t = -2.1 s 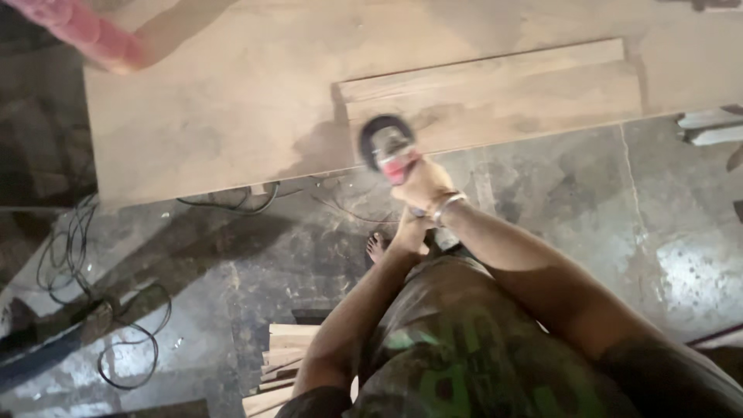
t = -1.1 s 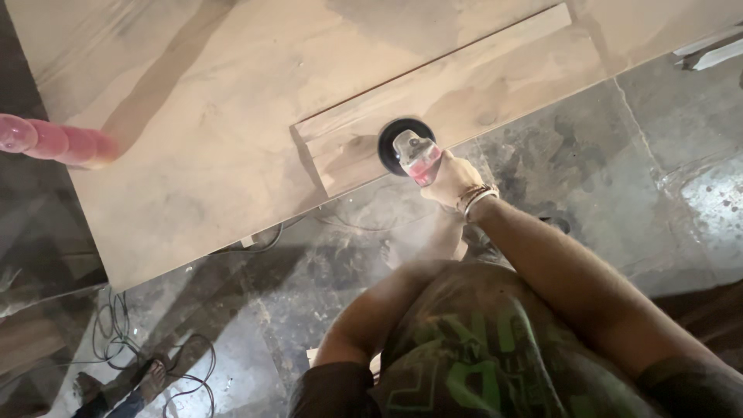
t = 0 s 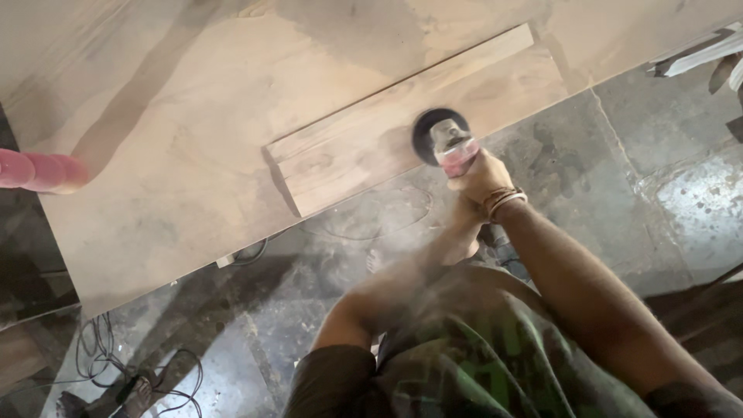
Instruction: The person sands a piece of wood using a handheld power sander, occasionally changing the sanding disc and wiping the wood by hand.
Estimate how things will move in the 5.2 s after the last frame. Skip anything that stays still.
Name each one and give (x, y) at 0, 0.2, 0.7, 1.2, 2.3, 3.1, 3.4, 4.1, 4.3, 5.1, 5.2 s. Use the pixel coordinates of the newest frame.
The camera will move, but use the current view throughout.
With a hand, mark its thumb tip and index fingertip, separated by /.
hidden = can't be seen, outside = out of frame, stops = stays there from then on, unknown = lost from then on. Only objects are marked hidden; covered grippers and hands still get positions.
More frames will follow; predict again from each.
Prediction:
red handheld power sander with black disc: (457, 154) (485, 140) (469, 137) (407, 145) (345, 173) (387, 170) (415, 163) (455, 151) (468, 149) (504, 140) (507, 139)
left hand: (498, 213)/(493, 195) (511, 197)/(507, 177) (497, 201)/(495, 175) (445, 205)/(436, 181) (397, 219)/(392, 199) (441, 207)/(433, 188) (466, 207)/(454, 190) (503, 200)/(495, 187) (518, 201)/(513, 190) (552, 196)/(547, 186) (555, 195)/(549, 185)
right hand: (453, 179)/(470, 160) (473, 165)/(490, 155) (455, 164)/(471, 154) (402, 174)/(424, 152) (349, 200)/(366, 176) (393, 197)/(408, 170) (418, 189)/(434, 165) (456, 177)/(471, 155) (468, 175)/(483, 154) (502, 165)/(520, 146) (506, 165)/(523, 145)

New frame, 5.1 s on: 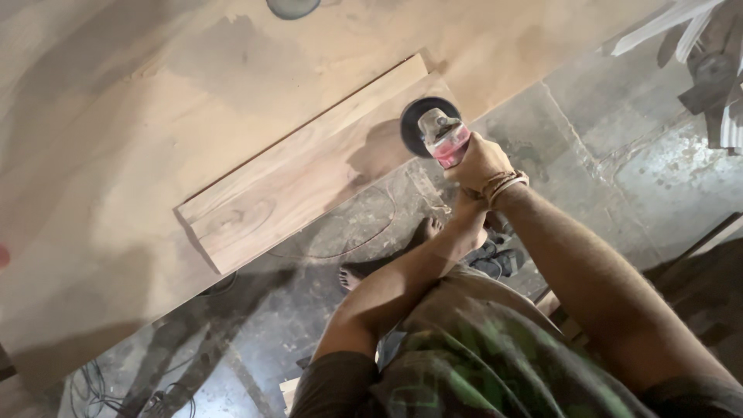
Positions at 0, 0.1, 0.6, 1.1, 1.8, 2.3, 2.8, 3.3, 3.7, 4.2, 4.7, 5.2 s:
red handheld power sander with black disc: (449, 144) (452, 142) (456, 143) (364, 190) (306, 223) (236, 270) (294, 232) (361, 217) (391, 206) (411, 204) (417, 213) (420, 202)
left hand: (504, 197)/(499, 186) (507, 196)/(502, 185) (495, 207)/(492, 187) (399, 244)/(402, 224) (336, 274)/(342, 261) (306, 278)/(311, 267) (334, 252)/(351, 242) (403, 252)/(411, 239) (437, 252)/(435, 236) (458, 256)/(451, 237) (462, 264)/(457, 255) (449, 264)/(449, 242)
right hand: (449, 171)/(467, 148) (452, 170)/(470, 146) (445, 171)/(463, 153) (353, 209)/(381, 197) (301, 240)/(326, 226) (249, 296)/(253, 268) (303, 258)/(315, 229) (365, 248)/(383, 222) (391, 235)/(410, 213) (409, 235)/(430, 215) (415, 243)/(436, 220) (412, 225)/(433, 212)

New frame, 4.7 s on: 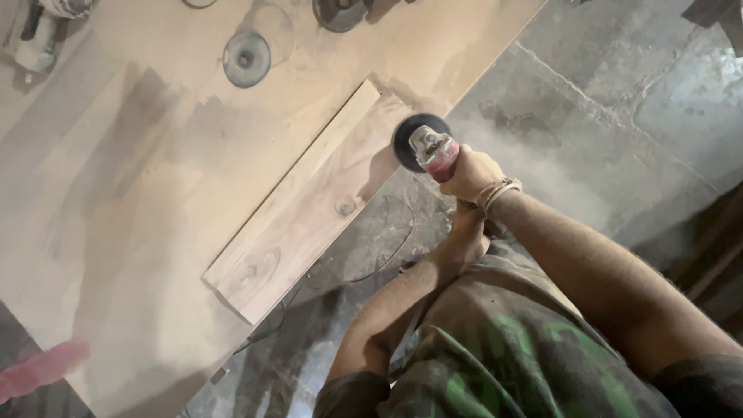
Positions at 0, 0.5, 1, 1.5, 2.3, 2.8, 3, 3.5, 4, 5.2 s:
red handheld power sander with black disc: (439, 157) (438, 146) (375, 168) (310, 228) (296, 227) (369, 170) (394, 157) (418, 139) (424, 133) (281, 203)
left hand: (498, 195)/(491, 188) (484, 198)/(480, 179) (426, 213)/(420, 189) (369, 256)/(366, 240) (356, 238)/(356, 224) (423, 196)/(421, 177) (447, 187)/(443, 168) (479, 177)/(469, 158) (479, 181)/(472, 162) (337, 210)/(332, 200)
right hand: (443, 187)/(460, 159) (436, 170)/(455, 152) (381, 193)/(399, 166) (318, 249)/(327, 223) (311, 246)/(312, 222) (377, 195)/(390, 166) (399, 185)/(415, 157) (425, 168)/(436, 142) (428, 160)/(446, 137) (298, 224)/(302, 194)

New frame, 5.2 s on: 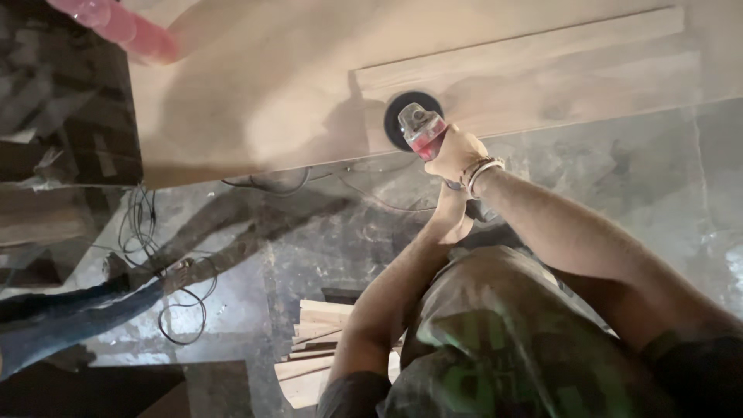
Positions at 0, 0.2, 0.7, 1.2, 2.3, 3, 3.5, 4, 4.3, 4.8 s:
red handheld power sander with black disc: (426, 136) (406, 135) (386, 136) (408, 138) (531, 134) (418, 133) (382, 143) (414, 137) (444, 135) (400, 133)
left hand: (476, 178)/(474, 165) (458, 168)/(459, 160) (433, 162)/(439, 149) (458, 165)/(462, 159) (550, 201)/(553, 183) (462, 192)/(460, 169) (434, 191)/(430, 168) (464, 187)/(457, 166) (478, 196)/(477, 172) (453, 182)/(452, 163)
right hand: (430, 166)/(447, 141) (413, 165)/(427, 140) (398, 164)/(408, 142) (415, 170)/(429, 139) (513, 159)/(527, 147) (414, 163)/(427, 146) (384, 172)/(398, 153) (413, 167)/(425, 145) (434, 167)/(447, 149) (401, 160)/(412, 142)

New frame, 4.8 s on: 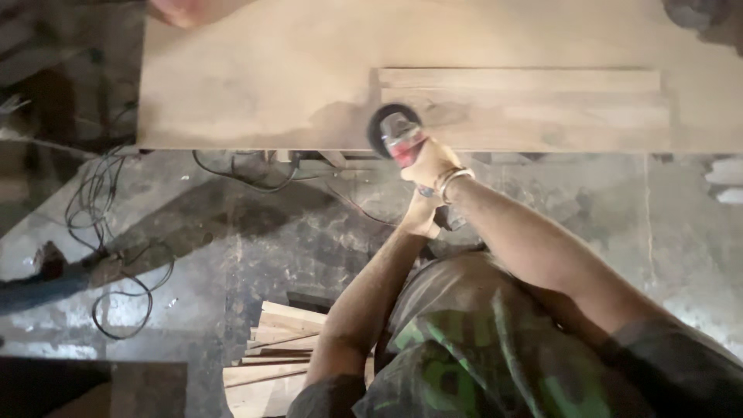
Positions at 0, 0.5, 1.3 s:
red handheld power sander with black disc: (405, 146) (458, 154) (582, 177)
left hand: (452, 197)/(450, 180) (498, 206)/(493, 190) (611, 242)/(608, 228)
right hand: (405, 172)/(415, 156) (458, 182)/(478, 159) (573, 201)/(593, 189)

